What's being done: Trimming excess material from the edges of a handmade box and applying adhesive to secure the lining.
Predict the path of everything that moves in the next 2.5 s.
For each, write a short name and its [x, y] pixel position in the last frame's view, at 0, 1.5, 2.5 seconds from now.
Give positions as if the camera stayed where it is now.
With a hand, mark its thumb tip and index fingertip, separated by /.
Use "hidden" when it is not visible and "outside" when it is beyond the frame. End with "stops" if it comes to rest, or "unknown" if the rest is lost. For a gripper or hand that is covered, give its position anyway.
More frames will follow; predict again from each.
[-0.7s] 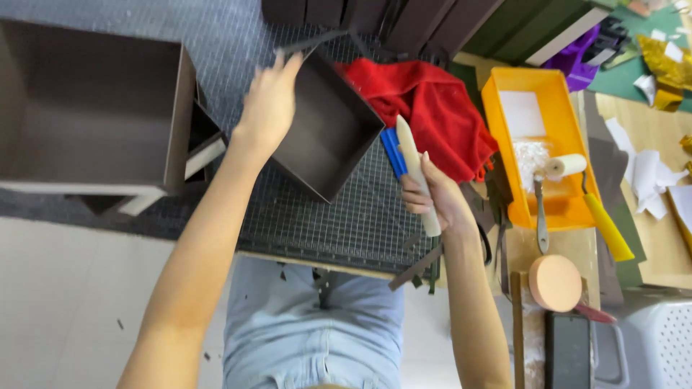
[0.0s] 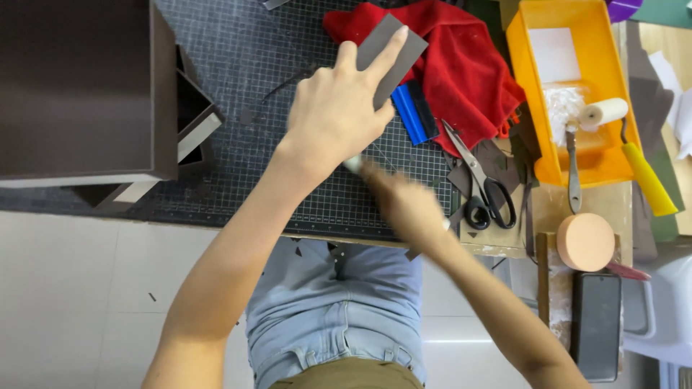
small dark brown box: [370, 73] [363, 67] [346, 59]
white bone folder: [391, 194] hidden [401, 171]
left hand: [388, 101]/[400, 29] [381, 100]/[390, 24] [372, 79]/[355, 7]
right hand: [377, 185]/[362, 158] [395, 138]/[384, 109] [382, 27]/[399, 65]

